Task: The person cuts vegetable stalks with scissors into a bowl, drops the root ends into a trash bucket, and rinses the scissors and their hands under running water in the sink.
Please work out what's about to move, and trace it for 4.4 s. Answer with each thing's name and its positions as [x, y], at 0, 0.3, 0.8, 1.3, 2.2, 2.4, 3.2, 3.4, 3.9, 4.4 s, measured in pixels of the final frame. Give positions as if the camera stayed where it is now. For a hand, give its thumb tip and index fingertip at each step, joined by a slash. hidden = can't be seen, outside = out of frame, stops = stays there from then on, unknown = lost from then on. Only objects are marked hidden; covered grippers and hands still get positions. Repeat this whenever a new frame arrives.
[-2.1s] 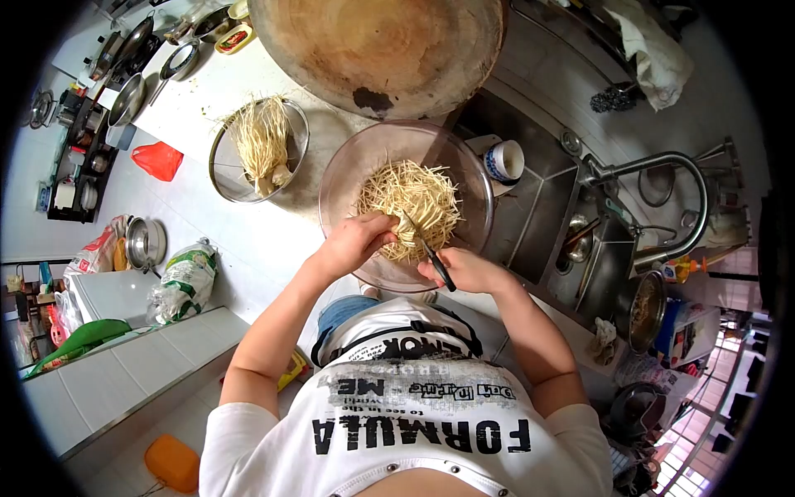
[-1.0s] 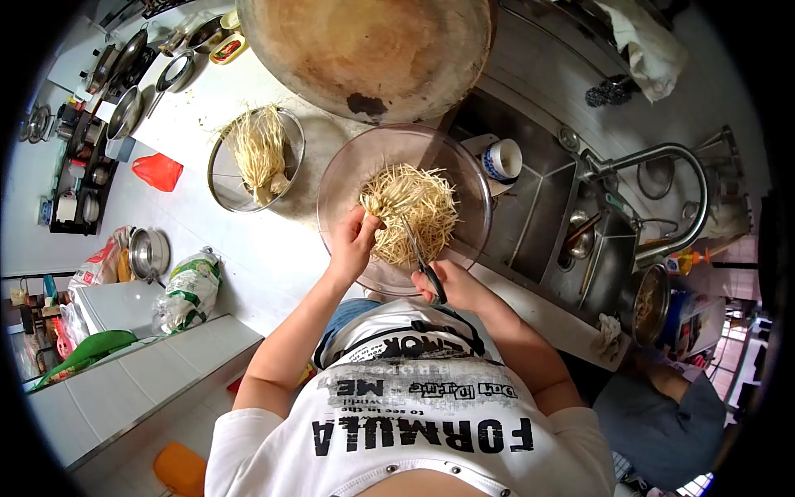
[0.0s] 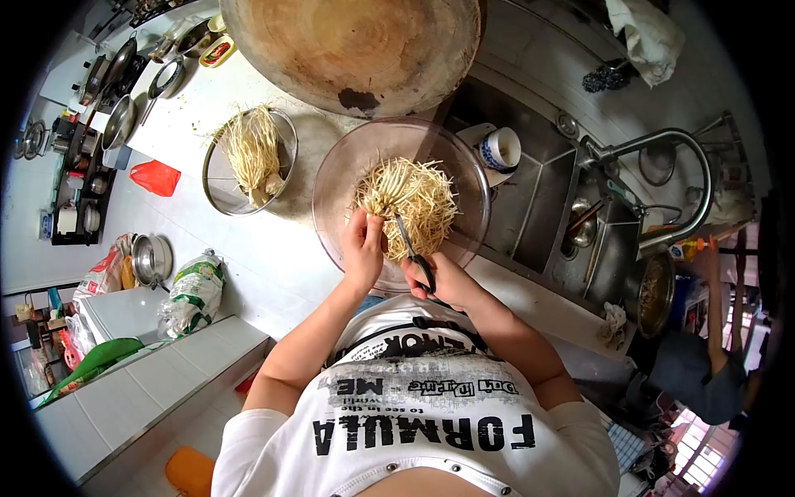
black-handled scissors: [412, 256] [414, 256] [424, 263] [427, 257] [441, 239] [446, 236] [413, 248] [401, 253] [435, 231] [399, 208]
bunch of pale vegetable stalks: [384, 200] [386, 200] [403, 209] [400, 224] [379, 215] [376, 222] [338, 397] hidden hidden hidden
left hand: [376, 214]/[380, 225] [377, 211]/[384, 221] [385, 230]/[384, 222] [384, 238]/[386, 224] [366, 215]/[383, 230] [360, 213]/[386, 234] [342, 396]/[347, 394] [360, 432]/[370, 436] [303, 302]/[293, 290] [253, 180]/[241, 170]
right hand: [402, 262]/[413, 283] [406, 262]/[414, 285] [412, 274]/[430, 289] [417, 273]/[435, 283] [434, 251]/[435, 270] [444, 244]/[436, 272] [399, 259]/[404, 260] [393, 266]/[398, 266] [418, 249]/[421, 244] [383, 230]/[391, 224]

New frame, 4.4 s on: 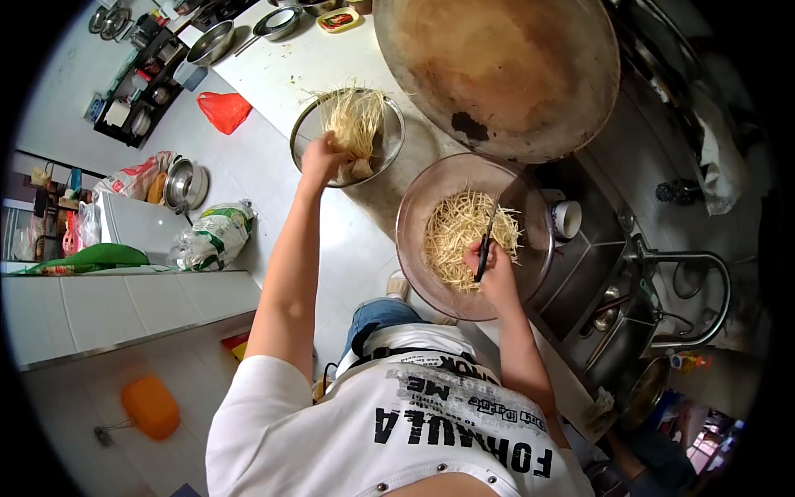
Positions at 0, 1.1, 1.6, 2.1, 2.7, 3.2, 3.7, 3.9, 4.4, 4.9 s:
black-handled scissors: [486, 242] [527, 255] [514, 261] [520, 304] [503, 297] [508, 300] [514, 284] [512, 285] [481, 299] [488, 290]
bunch of pale vegetable stalks: [347, 130] [478, 258] [476, 255] [465, 236] [461, 205] [447, 244] [408, 263] [407, 264] [415, 276] [410, 269]
left hand: [349, 157]/[339, 143] [490, 273]/[489, 271] [505, 248]/[512, 245] [516, 245]/[511, 257] [530, 220]/[521, 229] [527, 241]/[505, 261] [493, 273]/[477, 280] [485, 278]/[474, 272] [471, 293]/[464, 287] [468, 282]/[463, 275]
right hand: [465, 256]/[472, 253] [501, 264]/[504, 261] [506, 284]/[518, 266] [520, 315]/[508, 304] [495, 314]/[491, 307] [498, 322]/[497, 293] [507, 295]/[498, 300] [501, 299]/[495, 302] [472, 316]/[487, 297] [481, 301]/[480, 306]

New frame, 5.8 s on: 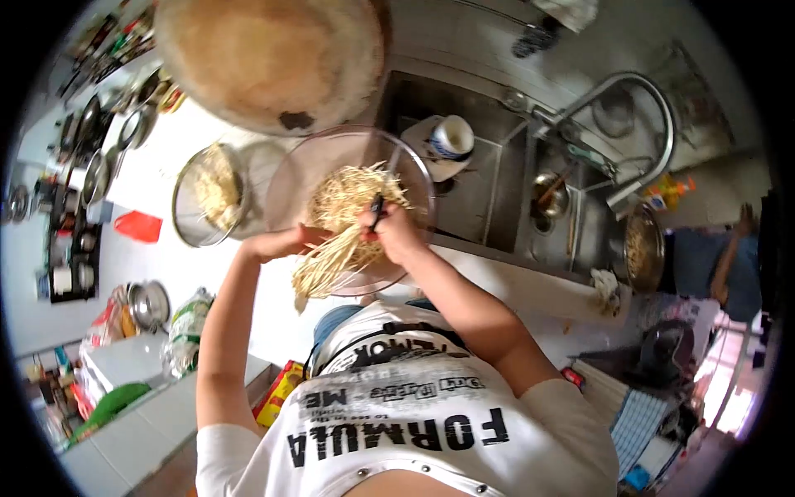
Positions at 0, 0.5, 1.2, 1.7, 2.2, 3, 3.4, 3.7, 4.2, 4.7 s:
black-handled scissors: [379, 203] [394, 225] [368, 248] [359, 214] [366, 201] [378, 257] [374, 254] [373, 252] [370, 254] [366, 248]
bunch of pale vegetable stalks: [338, 255] [324, 247] [309, 268] [330, 267] [337, 257] [338, 263] [329, 265] [334, 255] [329, 258] [326, 262]
left hand: [300, 227]/[330, 234] [325, 259]/[334, 260] [327, 260]/[334, 267] [348, 258]/[355, 249] [338, 260]/[351, 239] [343, 246]/[353, 249] [342, 234]/[351, 248] [340, 227]/[348, 239] [341, 232]/[341, 245] [343, 237]/[343, 245]
right hand: [359, 215]/[363, 213] [385, 245]/[387, 237] [367, 265]/[379, 271] [347, 236]/[356, 230] [346, 225]/[356, 215] [374, 280]/[386, 274] [365, 269]/[383, 275] [364, 267]/[388, 272] [362, 268]/[385, 275] [357, 261]/[380, 269]

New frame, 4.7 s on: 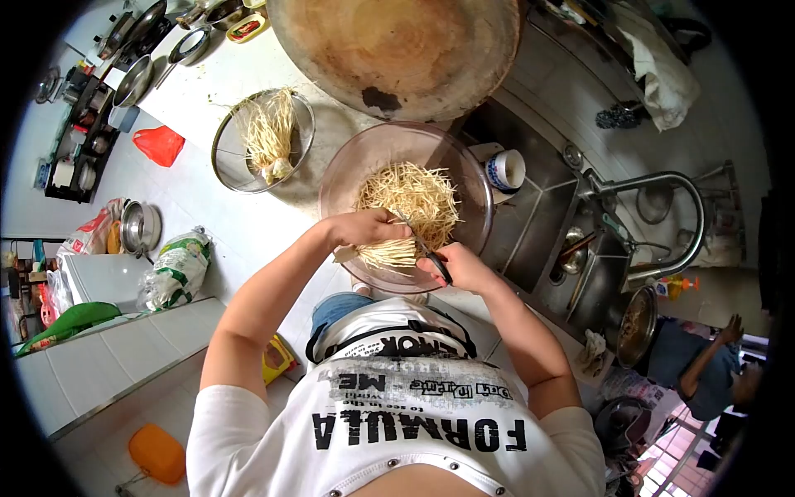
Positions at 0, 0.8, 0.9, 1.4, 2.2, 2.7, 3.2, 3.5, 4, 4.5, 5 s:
black-handled scissors: [429, 252] [449, 193] [464, 190] [436, 262] [436, 257] [435, 258] [418, 255] [422, 257] [423, 255] [418, 250] [428, 253]
bunch of pale vegetable stalks: [383, 252] [409, 229] [409, 217] [404, 206] [405, 214] [388, 206] [391, 241] [389, 237] [384, 221] stops
left hand: [414, 234]/[401, 240] [395, 241]/[404, 253] [389, 229]/[398, 242] [381, 221]/[384, 240] [391, 227]/[388, 243] [372, 216]/[373, 235] [381, 250]/[371, 263] [378, 242]/[370, 256] [371, 223]/[367, 239] [368, 251]/[359, 234] [363, 239]/[350, 227]
right hand: [418, 261]/[434, 276] [429, 213]/[432, 207] [452, 198]/[447, 197] [426, 278]/[432, 271] [425, 269]/[436, 277] [427, 274]/[429, 276] [409, 269]/[417, 276] [412, 272]/[428, 284] [417, 274]/[429, 284] [408, 270]/[424, 274] [416, 263]/[430, 277]

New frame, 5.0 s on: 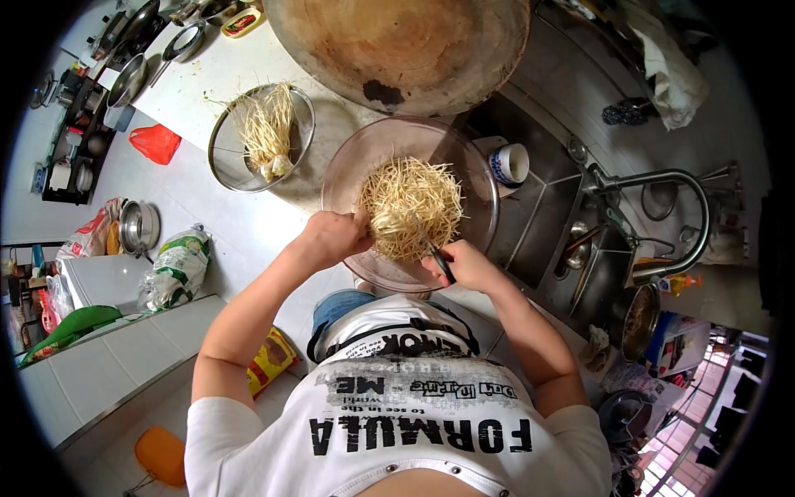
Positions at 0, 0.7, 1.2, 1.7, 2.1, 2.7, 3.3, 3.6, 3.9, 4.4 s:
bunch of pale vegetable stalks: [390, 225] [376, 205] [386, 202] [399, 210] [391, 209] [386, 204] [396, 212] [387, 202] [393, 209] [406, 223]
left hand: [368, 239]/[354, 227] [366, 213]/[380, 230] [379, 213]/[393, 231] [392, 221]/[393, 242] [396, 218]/[397, 238] [388, 220]/[394, 238] [394, 236]/[375, 232] [387, 214]/[388, 233] [387, 218]/[386, 235] [407, 245]/[399, 249]
right hand: [423, 263]/[437, 277] [418, 280]/[446, 272] [415, 276]/[441, 267] [415, 273]/[444, 264] [419, 263]/[439, 266] [425, 270]/[447, 273] [417, 269]/[443, 261] [430, 271]/[455, 262] [432, 278]/[460, 262] [432, 274]/[466, 259]

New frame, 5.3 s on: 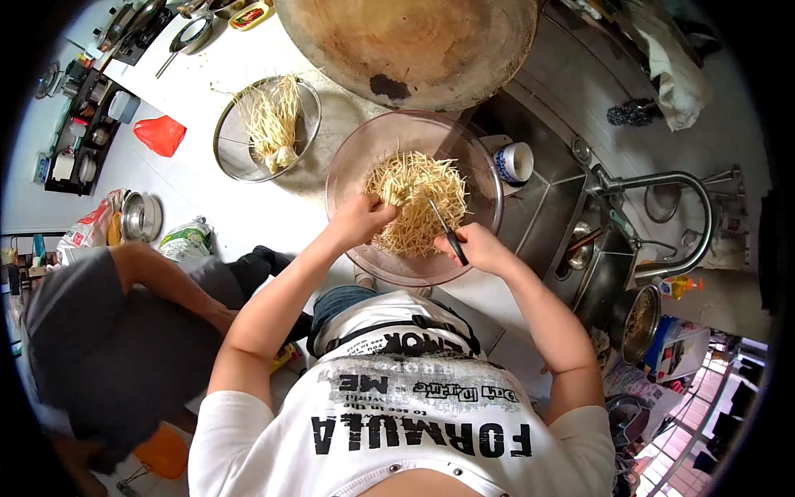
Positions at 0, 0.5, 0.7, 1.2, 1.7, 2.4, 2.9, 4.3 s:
black-handled scissors: [448, 232] [429, 237] [428, 235] [429, 240] [429, 238] [430, 245] [437, 235] [429, 248]
bunch of pale vegetable stalks: [395, 194] [394, 197] [399, 197] [405, 197] [403, 220] [403, 213] [391, 211] [410, 231]
left hand: [394, 211]/[381, 221] [397, 218]/[388, 207] [398, 221]/[393, 203] [401, 219]/[396, 199] [395, 213]/[387, 204] [399, 230]/[384, 231] [379, 208]/[397, 230] [401, 215]/[404, 235]
right hand: [436, 241]/[452, 257] [415, 249]/[436, 262] [413, 246]/[435, 260] [420, 253]/[433, 265] [415, 243]/[417, 236] [421, 255]/[435, 255] [423, 254]/[445, 261] [412, 265]/[435, 271]

